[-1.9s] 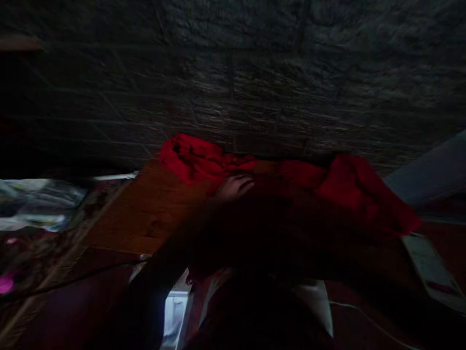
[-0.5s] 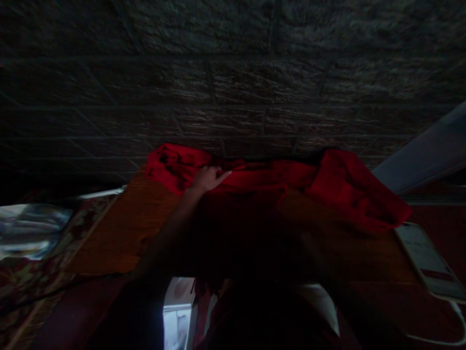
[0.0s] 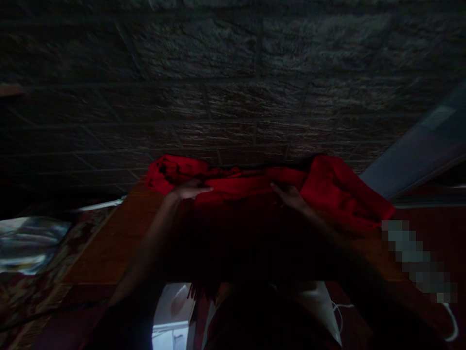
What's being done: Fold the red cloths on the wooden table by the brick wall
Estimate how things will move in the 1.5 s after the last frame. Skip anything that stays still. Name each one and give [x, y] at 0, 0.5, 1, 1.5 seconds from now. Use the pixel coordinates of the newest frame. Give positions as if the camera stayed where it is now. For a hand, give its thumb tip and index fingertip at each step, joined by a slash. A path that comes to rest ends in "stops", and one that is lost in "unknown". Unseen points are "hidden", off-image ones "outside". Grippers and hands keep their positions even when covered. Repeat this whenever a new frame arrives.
red fringed scarf: [234, 216] [231, 212] [228, 213] [224, 216]
right hand: [272, 186]/[272, 194] [266, 181]/[267, 177] [253, 185]/[247, 176] [224, 188]/[220, 185]

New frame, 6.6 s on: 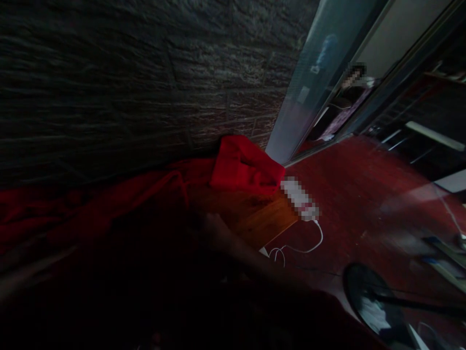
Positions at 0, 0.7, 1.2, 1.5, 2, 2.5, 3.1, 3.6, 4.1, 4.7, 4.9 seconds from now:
red fringed scarf: [120, 238] [110, 270] [127, 268] [143, 256] [161, 247] [179, 237] [194, 239] [193, 242] [194, 236] stops
right hand: [183, 229]/[188, 220] [194, 255]/[196, 239] [193, 272]/[191, 256] [200, 261]/[195, 255] unknown

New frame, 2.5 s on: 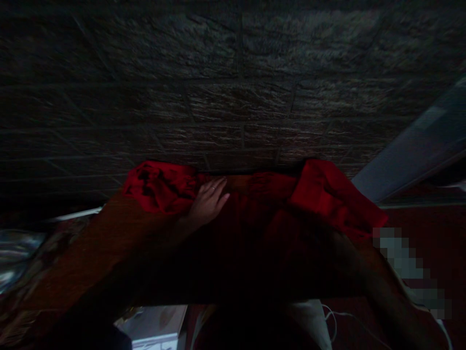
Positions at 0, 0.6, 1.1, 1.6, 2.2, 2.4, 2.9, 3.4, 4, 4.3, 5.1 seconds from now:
red fringed scarf: [255, 233] [263, 241] [265, 244] [264, 239] [260, 238] [259, 239] [250, 234] [248, 237] [247, 238] [246, 237] [264, 236]
left hand: [226, 195]/[227, 180] [248, 213]/[244, 194] [239, 201]/[242, 188] [234, 198]/[234, 188] [232, 195]/[230, 193] [230, 194]/[232, 194] [234, 192]/[235, 193] [235, 191]/[235, 194] [233, 189]/[233, 192] [235, 188]/[237, 191] [238, 191]/[233, 192]
right hand: [310, 232]/[304, 219] [340, 247]/[322, 221] [312, 256]/[311, 229] [313, 258]/[308, 234] [309, 257]/[301, 234] [287, 228]/[275, 211] [240, 193]/[236, 193] [239, 192]/[236, 193] [239, 193]/[235, 193] [239, 192]/[235, 192] [311, 229]/[305, 218]

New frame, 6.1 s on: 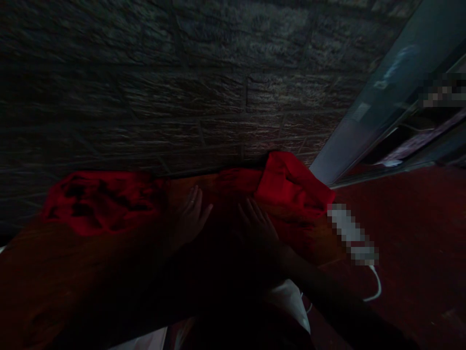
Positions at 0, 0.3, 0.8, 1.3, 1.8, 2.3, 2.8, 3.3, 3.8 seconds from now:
left hand: [210, 208]/[204, 190] [212, 216]/[203, 195] [199, 221]/[195, 201] [187, 216]/[188, 204] [202, 191]/[200, 193] [202, 194]/[202, 191] [199, 189]/[202, 191] stops
right hand: [235, 231]/[239, 206] [234, 230]/[240, 205] [241, 231]/[245, 205] [242, 233]/[245, 208] [213, 197]/[211, 199] [209, 195]/[206, 195] [208, 194]/[205, 192] stops

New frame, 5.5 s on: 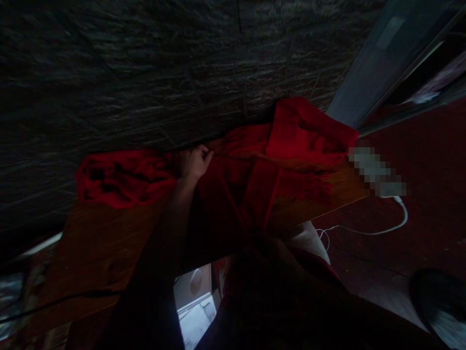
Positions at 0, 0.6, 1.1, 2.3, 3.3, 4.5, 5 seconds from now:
left hand: [212, 152]/[210, 154] [210, 152]/[209, 153] [210, 150]/[209, 152] [206, 219]/[213, 215] [211, 232]/[198, 209] [235, 254]/[238, 236] [231, 259]/[237, 242]
right hand: [245, 246]/[246, 244] [242, 228]/[242, 241] [233, 237]/[231, 257] [231, 243]/[229, 250] [243, 237]/[227, 227] [247, 254]/[243, 255] [240, 258]/[237, 253]

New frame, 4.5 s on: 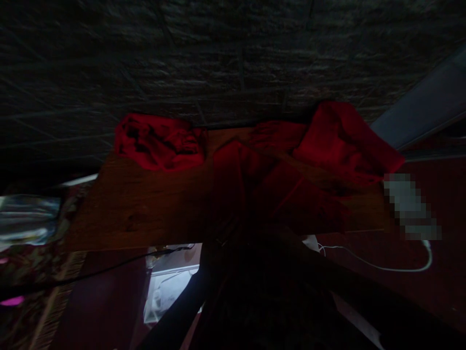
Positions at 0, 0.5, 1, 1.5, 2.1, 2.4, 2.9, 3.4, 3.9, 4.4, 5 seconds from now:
red fringed scarf: [262, 190] [261, 190] [261, 189] [256, 191] [252, 186] [253, 186] [253, 186] [253, 190] [253, 189] [259, 191] [254, 188]
left hand: [237, 241]/[245, 226] [232, 244]/[242, 231] [235, 242]/[248, 227] [242, 243]/[250, 224] [251, 226]/[250, 208] [252, 226]/[250, 209] [251, 225]/[250, 209] [253, 236]/[251, 218] [248, 228]/[245, 211] unknown
right hand: [250, 245]/[245, 244] [242, 246]/[239, 241] [248, 247]/[242, 249] [236, 172]/[245, 182] [240, 147]/[234, 141] [240, 145]/[235, 144] [239, 144]/[231, 146] [223, 135]/[222, 128] [221, 149]/[215, 137] [215, 143]/[223, 143] [216, 135]/[221, 135]

